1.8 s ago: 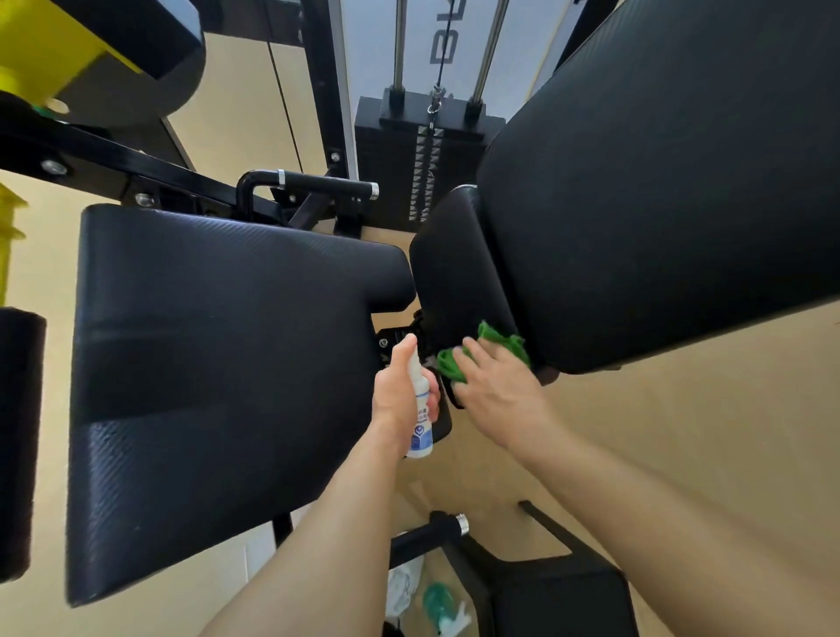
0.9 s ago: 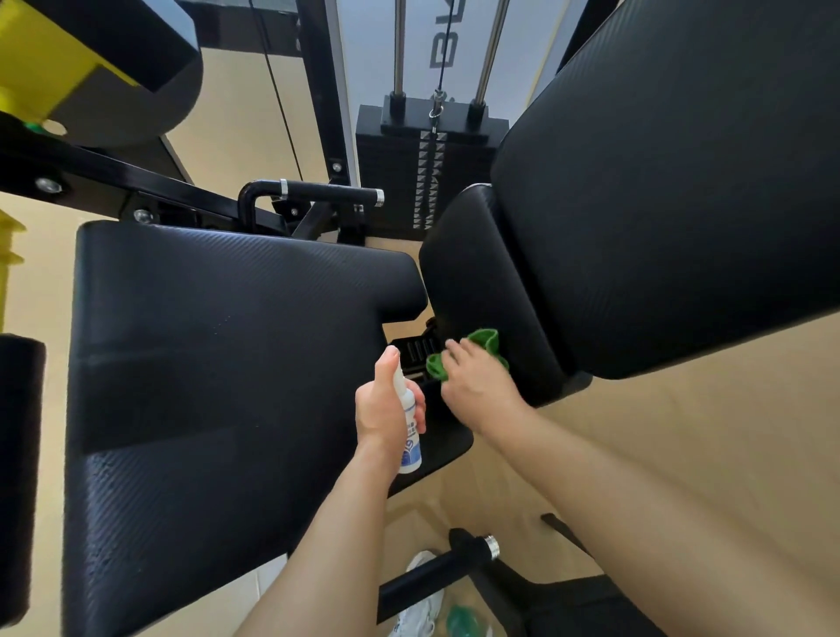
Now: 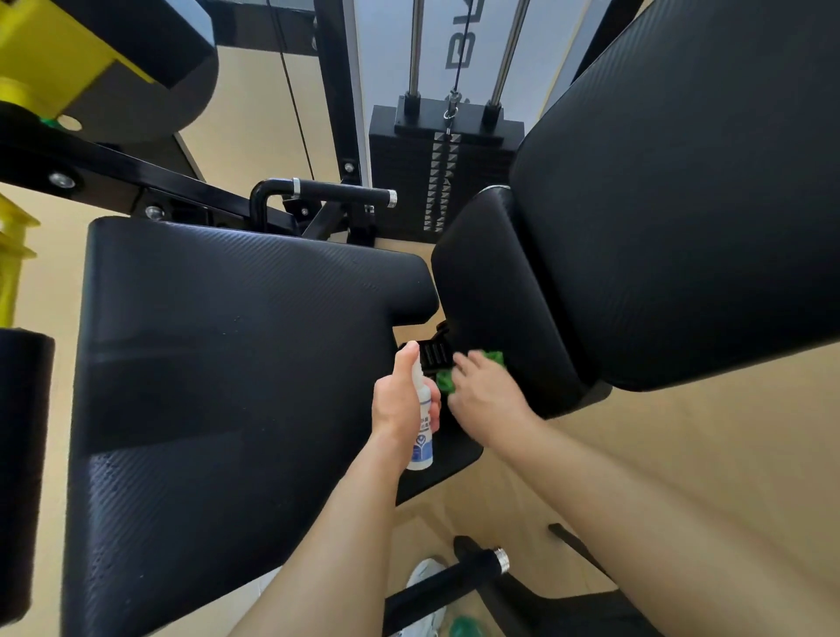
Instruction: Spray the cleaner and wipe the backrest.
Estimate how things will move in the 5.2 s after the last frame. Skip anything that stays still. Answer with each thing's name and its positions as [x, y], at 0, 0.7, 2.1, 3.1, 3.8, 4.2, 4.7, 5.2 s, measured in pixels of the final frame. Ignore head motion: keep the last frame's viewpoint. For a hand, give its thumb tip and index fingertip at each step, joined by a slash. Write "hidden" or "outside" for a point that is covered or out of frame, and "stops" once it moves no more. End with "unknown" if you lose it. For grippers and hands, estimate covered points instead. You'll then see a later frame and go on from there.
small white spray bottle: [420, 418] [463, 481] [466, 468] [440, 468] [442, 472] [460, 477] [465, 302] [432, 210]
green cloth: [470, 368] [525, 477] [589, 404] [500, 424] [592, 399] [543, 428] [633, 215] [611, 8]
left hand: [416, 346]/[433, 402] [476, 404]/[480, 475] [491, 445]/[460, 478] [470, 455]/[424, 480] [476, 455]/[433, 487] [462, 389]/[476, 462] [492, 201]/[495, 283] [451, 143]/[452, 177]
right hand: [460, 405]/[457, 384] [535, 502]/[509, 468] [588, 413]/[609, 401] [524, 424]/[521, 414] [614, 406]/[638, 390] [558, 426]/[562, 415] [673, 187]/[647, 178] outside

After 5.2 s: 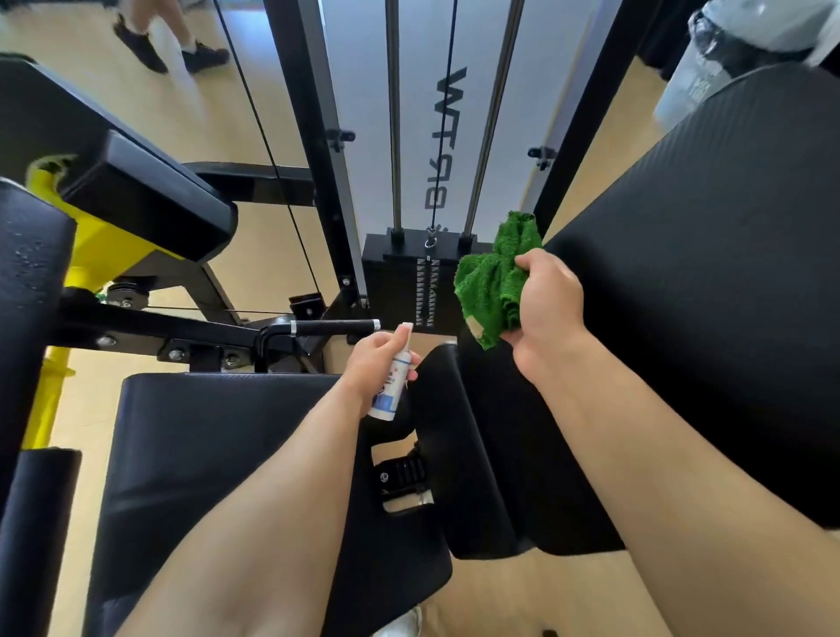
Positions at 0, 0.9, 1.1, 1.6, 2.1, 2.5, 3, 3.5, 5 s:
small white spray bottle: [392, 377] [407, 348] [403, 357] hidden hidden hidden hidden hidden [589, 157]
green cloth: [496, 280] [436, 247] [435, 251] [424, 286] [402, 363] [415, 350] [407, 365] [420, 357] outside
left hand: [406, 326]/[410, 347] [433, 314]/[420, 346] [428, 324]/[417, 352] [393, 323]/[390, 353] [350, 292]/[362, 321] [378, 308]/[387, 337] [374, 315]/[389, 345] [379, 319]/[392, 348] [659, 85]/[624, 149]
right hand: [517, 262]/[505, 255] [438, 213]/[434, 212] [439, 218]/[435, 215] [411, 262]/[408, 257] [401, 388]/[402, 381] [424, 369]/[424, 353] [404, 398]/[408, 376] [412, 359]/[429, 354] outside

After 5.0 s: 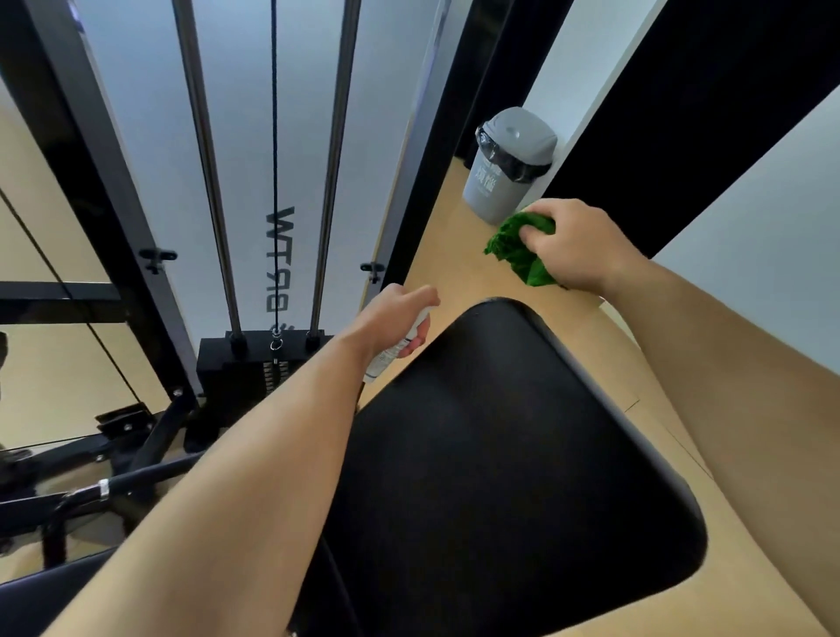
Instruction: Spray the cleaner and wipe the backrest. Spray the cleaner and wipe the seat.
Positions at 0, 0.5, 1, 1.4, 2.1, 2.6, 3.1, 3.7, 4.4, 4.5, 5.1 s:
small white spray bottle: [396, 344] [294, 380] [299, 412] [309, 442] [262, 461] [275, 475] hidden hidden outside outside outside
green cloth: [521, 247] [401, 359] [391, 367] [445, 319] [352, 404] [391, 376] [333, 420] [290, 480] outside outside outside
left hand: [437, 295]/[420, 338] [334, 315]/[327, 364] [331, 345]/[327, 395] [335, 386]/[332, 429] [282, 381]/[291, 426] [296, 411]/[296, 458] [266, 434]/[273, 473] [221, 475]/[244, 511] outside outside outside
right hand: [520, 223]/[505, 224] [398, 349]/[406, 342] [382, 363]/[391, 355] [414, 319]/[434, 317] [324, 443]/[327, 429] [377, 359]/[396, 359] [301, 460]/[308, 445] [272, 479]/[277, 472] outside outside outside

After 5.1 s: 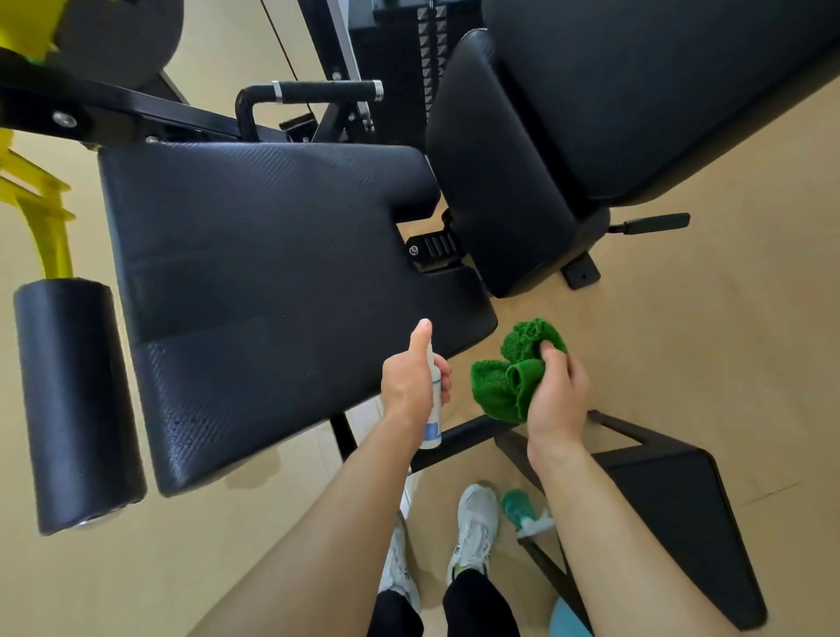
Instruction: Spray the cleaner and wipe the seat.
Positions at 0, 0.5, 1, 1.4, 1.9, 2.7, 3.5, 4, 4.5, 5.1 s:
small white spray bottle: [432, 395] [409, 381] [376, 335] [353, 339] [317, 408] [227, 398] [214, 427] [162, 427] [113, 367] [123, 328]
green cloth: [516, 372] [470, 317] [451, 291] [452, 287] [462, 326] [353, 316] [368, 336] [281, 289] [204, 312] [219, 409]
left hand: [425, 324]/[448, 374] [405, 314]/[424, 365] [372, 266]/[391, 318] [355, 266]/[371, 321] [322, 335]/[334, 383] [203, 313]/[239, 365] [197, 345]/[228, 397] [136, 339]/[176, 390] [85, 272]/[127, 328] [100, 235]/[143, 293]
right hand: [545, 345]/[530, 338] [482, 307]/[479, 290] [450, 309]/[451, 279] [444, 307]/[447, 270] [464, 346]/[458, 303] [338, 345]/[323, 312] [379, 365]/[351, 334] [263, 323]/[243, 291] [195, 361]/[154, 328] [243, 440]/[196, 434]

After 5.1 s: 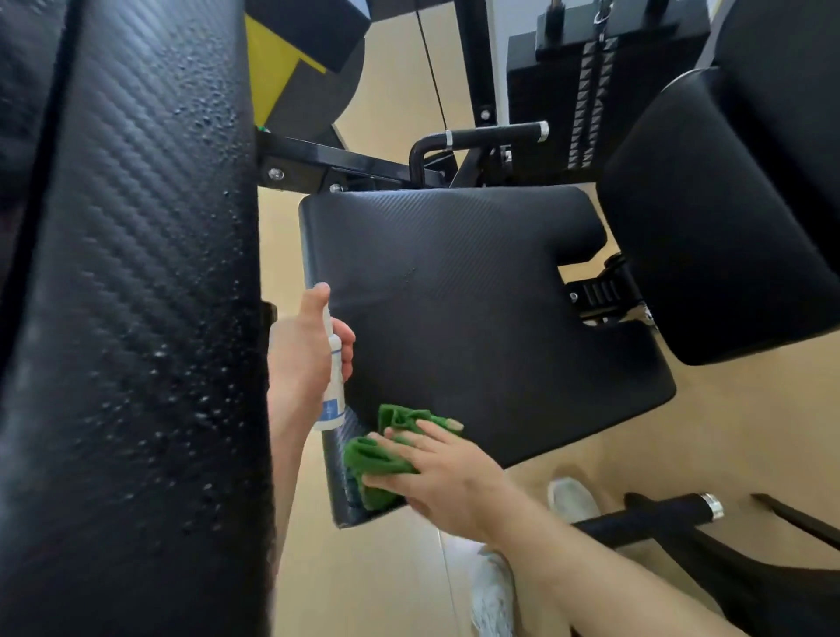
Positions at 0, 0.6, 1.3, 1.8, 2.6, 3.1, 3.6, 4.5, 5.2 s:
small white spray bottle: [332, 370] [538, 292] [499, 229] [490, 218] [455, 287] [408, 317] [367, 306] [368, 298] [482, 178]
green cloth: [390, 449] [617, 283] [513, 224] [501, 223] [532, 180] [394, 256] [360, 292] [376, 308] [576, 127]
left hand: [322, 286]/[351, 340] [530, 222]/[553, 266] [483, 160]/[510, 197] [467, 153]/[498, 189] [392, 220]/[434, 246] [338, 259]/[388, 279] [311, 244]/[358, 277] [311, 231]/[357, 261] [474, 118]/[496, 149]
right hand: [410, 485]/[369, 471] [605, 302]/[602, 270] [497, 242]/[489, 215] [523, 253]/[500, 218] [533, 188]/[530, 167] [392, 288]/[364, 265] [372, 324]/[338, 314] [379, 344]/[348, 328] [571, 127]/[578, 107]

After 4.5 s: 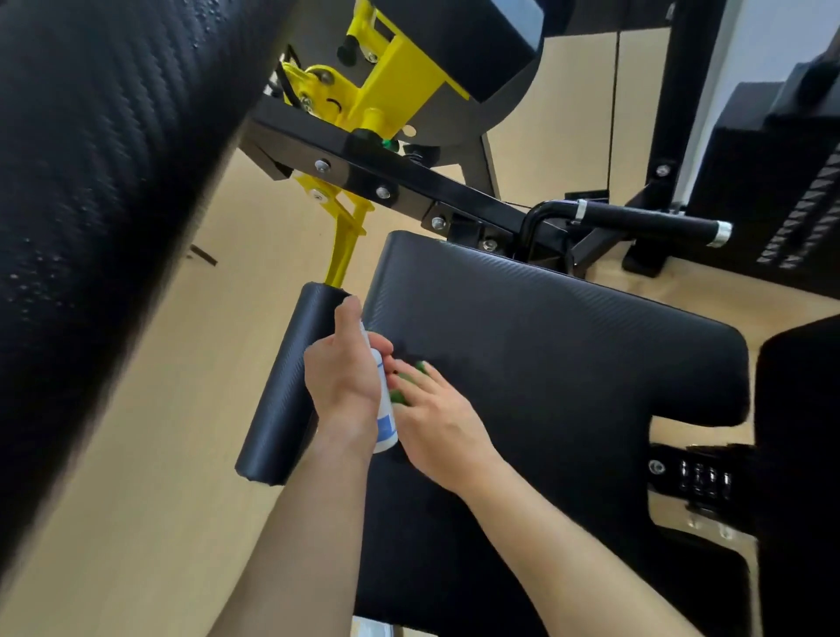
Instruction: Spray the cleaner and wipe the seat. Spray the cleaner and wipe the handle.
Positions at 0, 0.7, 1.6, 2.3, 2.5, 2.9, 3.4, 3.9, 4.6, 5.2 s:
small white spray bottle: [381, 394] [596, 283] [567, 225] [568, 224] [566, 226] [572, 247] [590, 398] outside outside outside
green cloth: [409, 381] [767, 264] [740, 217] [685, 241] [675, 195] [729, 198] [670, 465] outside outside outside
left hand: [352, 300]/[387, 347] [618, 205]/[628, 255] [581, 135]/[592, 184] [575, 128]/[591, 176] [570, 130]/[590, 179] [577, 146]/[595, 197] [576, 290]/[608, 352] outside outside outside
right hand: [396, 422]/[371, 393] [758, 263]/[785, 236] [722, 225]/[759, 200] [706, 249]/[714, 253] [659, 197]/[670, 169] [712, 207]/[723, 185] [695, 456]/[673, 422] outside outside outside

